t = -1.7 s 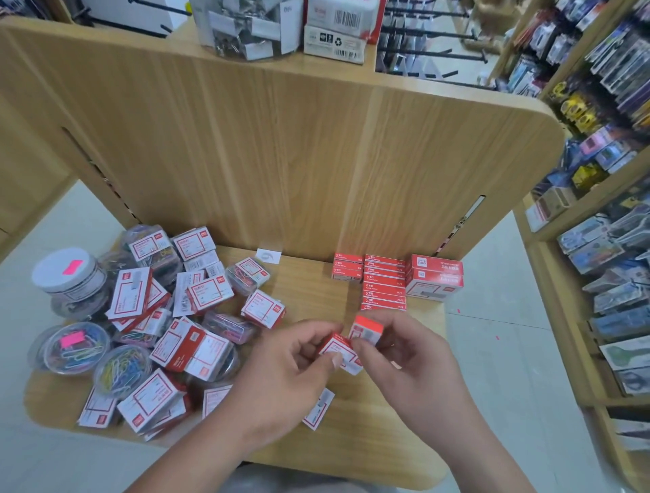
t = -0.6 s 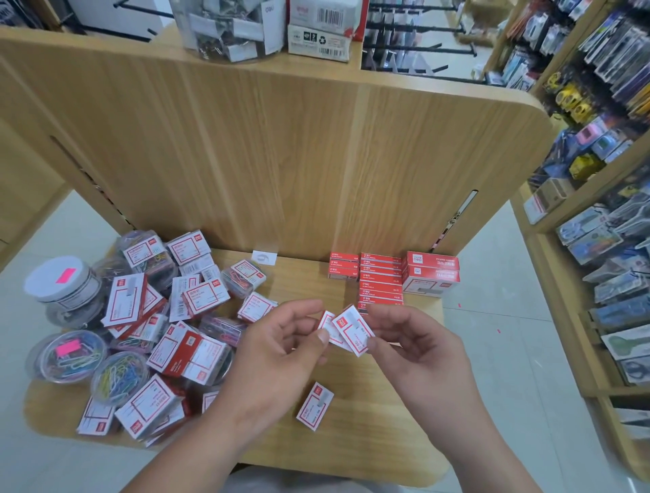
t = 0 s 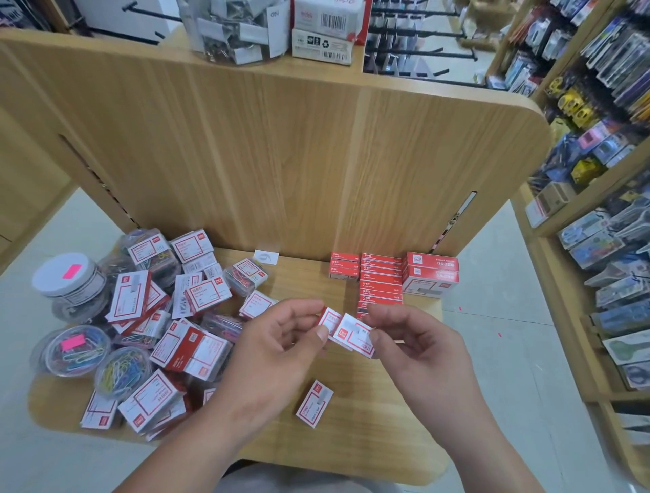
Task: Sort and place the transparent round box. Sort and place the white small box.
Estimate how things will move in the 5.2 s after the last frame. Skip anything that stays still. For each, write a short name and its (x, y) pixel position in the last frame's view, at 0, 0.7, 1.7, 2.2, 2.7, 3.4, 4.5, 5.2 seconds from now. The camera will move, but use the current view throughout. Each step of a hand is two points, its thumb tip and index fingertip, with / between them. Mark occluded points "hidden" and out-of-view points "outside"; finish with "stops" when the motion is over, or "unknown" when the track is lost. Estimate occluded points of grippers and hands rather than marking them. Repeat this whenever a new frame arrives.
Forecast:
small red staple box: (331, 323) (332, 324) (346, 318) (343, 305) (339, 280) (344, 284) stops
small red staple box: (355, 335) (369, 328) (361, 300) (342, 297) (341, 273) (344, 278) stops
small red staple box: (314, 404) (314, 404) (314, 404) (314, 404) (314, 404) (314, 404) (345, 374) (367, 335)
small red staple box: hidden hidden hidden hidden (287, 352) (287, 352) (302, 346) (325, 334)
left hand: (322, 330)/(324, 308) (321, 336)/(318, 312) (343, 329)/(332, 298) (335, 319)/(339, 304) (327, 284)/(325, 280) (337, 280)/(326, 279) (299, 348)/(304, 328) (342, 357)/(322, 345)
right hand: (374, 337)/(368, 317) (367, 344)/(373, 294) (363, 315)/(371, 279) (355, 315)/(356, 296) (368, 275)/(366, 274) (367, 289)/(365, 289) (333, 392)/(344, 361) (370, 340)/(377, 318)

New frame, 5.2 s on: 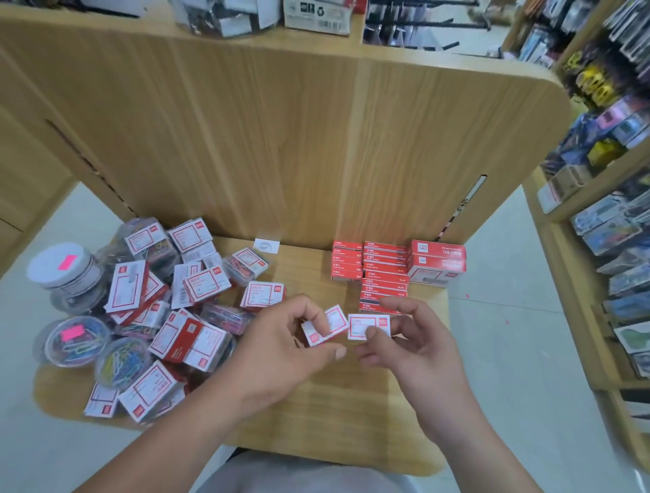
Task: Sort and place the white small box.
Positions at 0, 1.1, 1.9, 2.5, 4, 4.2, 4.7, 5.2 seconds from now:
small red staple box: (369, 326) (348, 308) (342, 283) (345, 281) hidden hidden hidden hidden
small red staple box: (325, 325) (337, 318) (340, 291) stops
small white box with red label: (266, 386) (266, 386) (266, 386) (266, 386) (288, 367) (273, 357) (258, 365) (256, 370)
small white box with red label: hidden hidden hidden hidden (242, 385) (217, 403) stops
left hand: (343, 348)/(321, 337) (328, 308)/(327, 304) (335, 294)/(340, 275) (339, 293)/(321, 294) (249, 419)/(247, 380) (216, 451)/(218, 425) (152, 434)/(131, 387) (115, 443)/(102, 407)
right hand: (372, 332)/(379, 309) (347, 331)/(354, 305) (374, 295)/(367, 290) (361, 308)/(360, 311) (272, 394)/(288, 368) (253, 382)/(275, 368) (221, 384)/(226, 356) (156, 377)/(155, 334)

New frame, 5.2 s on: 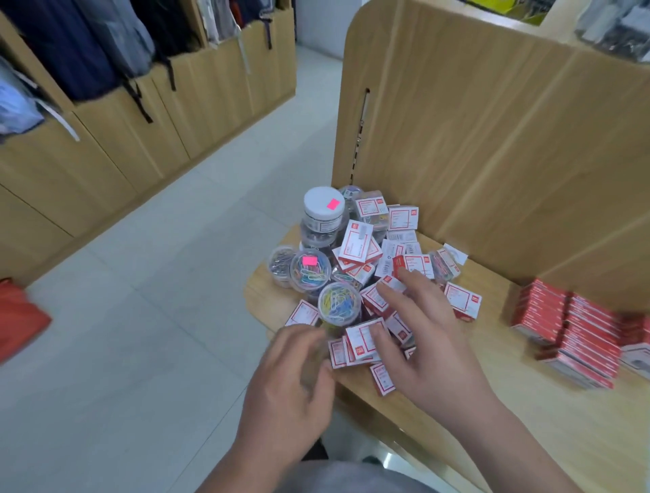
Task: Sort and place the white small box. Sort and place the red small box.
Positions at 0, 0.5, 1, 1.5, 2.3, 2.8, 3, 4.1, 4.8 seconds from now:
clear rectangular paper clip box: (444, 264) (444, 264) (444, 264) (448, 262) (467, 329) hidden hidden (499, 397) (499, 397)
small white box with red label: (462, 301) (462, 301) (462, 301) (462, 301) (455, 355) (466, 386) (466, 392) (466, 404) (466, 404)
small white box with red label: (367, 337) (372, 332) (402, 293) (412, 294) (417, 299) (437, 321) (440, 322) (463, 248) (461, 246)
small white box with red label: (398, 325) (398, 299) (432, 350) stops
left hand: (325, 366)/(328, 332) (319, 352)/(318, 330) (378, 314)/(385, 299) (422, 307)/(421, 278) (415, 316)/(421, 285) (435, 335)/(439, 306) (434, 339)/(450, 301) (414, 287)/(423, 279) (418, 310)/(426, 301)
right hand: (378, 329)/(381, 292) (381, 336)/(392, 308) (439, 302)/(437, 297) (445, 271)/(451, 251) (456, 318)/(464, 317) (457, 366)/(469, 339) (457, 377)/(472, 357) (464, 260)/(478, 257) (438, 343)/(450, 311)

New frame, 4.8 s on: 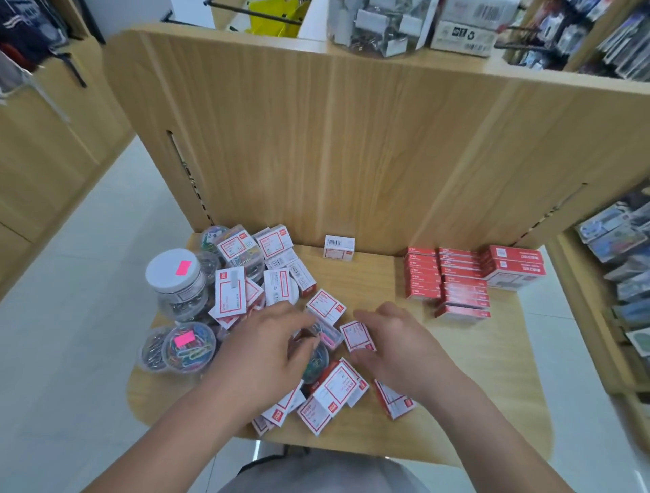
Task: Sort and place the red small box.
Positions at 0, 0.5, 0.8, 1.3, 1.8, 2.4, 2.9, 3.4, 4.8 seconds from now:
small white box with red label: (325, 307) (325, 307) (325, 307) (325, 307) (325, 307) (325, 307) (326, 306) (344, 291) (343, 270)
small white box with red label: (357, 337) (373, 298) (375, 287) (367, 284) (344, 276) (360, 257) (341, 260) stops
left hand: (316, 337)/(320, 323) (336, 321)/(335, 289) (361, 311)/(374, 274) (343, 296)/(344, 303) (342, 296)/(344, 272) (334, 291)/(331, 273) (324, 297)/(314, 296) (358, 295)/(349, 264) (341, 278)/(339, 256)
right hand: (351, 352)/(351, 314) (376, 297)/(380, 281) (392, 277)/(372, 268) (376, 288)/(370, 268) (361, 274)/(361, 263) (360, 263)/(356, 250) (338, 269)/(356, 248) (355, 288)/(354, 300) (345, 278)/(350, 253)

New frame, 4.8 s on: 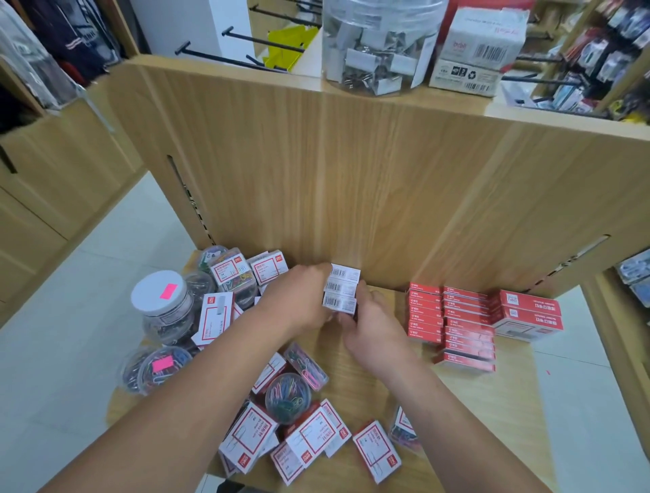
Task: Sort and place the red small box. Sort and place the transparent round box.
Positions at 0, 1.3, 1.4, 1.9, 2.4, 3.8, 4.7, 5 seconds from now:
clear rectangular paper clip box: (404, 429) (388, 459) (372, 460) (366, 457) stops
small white box with red label: (377, 451) (354, 397) (348, 394) (340, 357) (335, 317) (330, 322) stops
small white box with red label: (313, 434) (313, 434) (313, 434) (313, 434) (313, 434) (317, 433) (327, 416) (327, 416)
small white box with red label: hidden (183, 432) (183, 432) (183, 432) hidden (174, 433) outside outside
left hand: (334, 310)/(334, 286) (362, 434)/(358, 376) (354, 429)/(354, 375) (345, 397)/(338, 347) (266, 404)/(260, 397) (188, 464)/(175, 433) outside outside
right hand: (339, 310)/(347, 284) (380, 492)/(387, 420) outside/(373, 413) (352, 367)/(349, 361) (339, 332)/(346, 341) (292, 448)/(304, 417) (208, 478)/(198, 461) (391, 483)/(390, 467)

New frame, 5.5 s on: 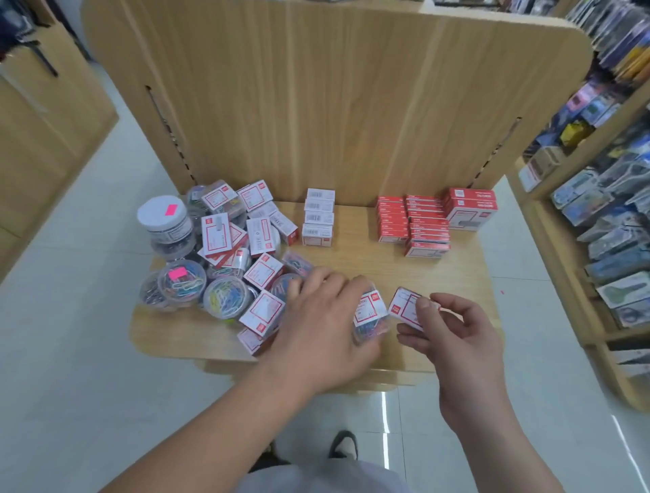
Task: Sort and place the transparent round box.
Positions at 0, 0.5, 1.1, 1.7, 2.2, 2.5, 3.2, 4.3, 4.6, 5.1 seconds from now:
clear rectangular paper clip box: (370, 313) (153, 364) (151, 341) (161, 331) stops
small white box with red label: (326, 298) (326, 298) (326, 298) (326, 298) (326, 298) (326, 298) (326, 298) (346, 283) (351, 283) (361, 266)
small white box with red label: (411, 308) (279, 291) (292, 259) (305, 233) (329, 247) (318, 244) (316, 241) (323, 244) (323, 244) hidden
clear box of pink clips: (298, 264) (298, 264) (298, 264) (298, 264) (298, 264) (298, 264) (298, 264) (298, 264) (326, 265) (326, 251)
left hand: (380, 334)/(369, 289) (165, 381)/(137, 349) (161, 327)/(161, 294) (305, 256)/(314, 240) (272, 270)/(271, 249) (268, 275)/(270, 261) (309, 239)/(309, 238) (319, 296)/(330, 246) (323, 283)/(330, 248) (321, 270)/(325, 234)
right hand: (423, 301)/(432, 298) (289, 294)/(303, 279) (308, 258)/(310, 252) (312, 252)/(322, 222) (333, 256)/(328, 241) (318, 252)/(331, 236) (331, 250)/(318, 235) (336, 304)/(341, 276) (341, 304)/(346, 273) (347, 280)/(361, 252)

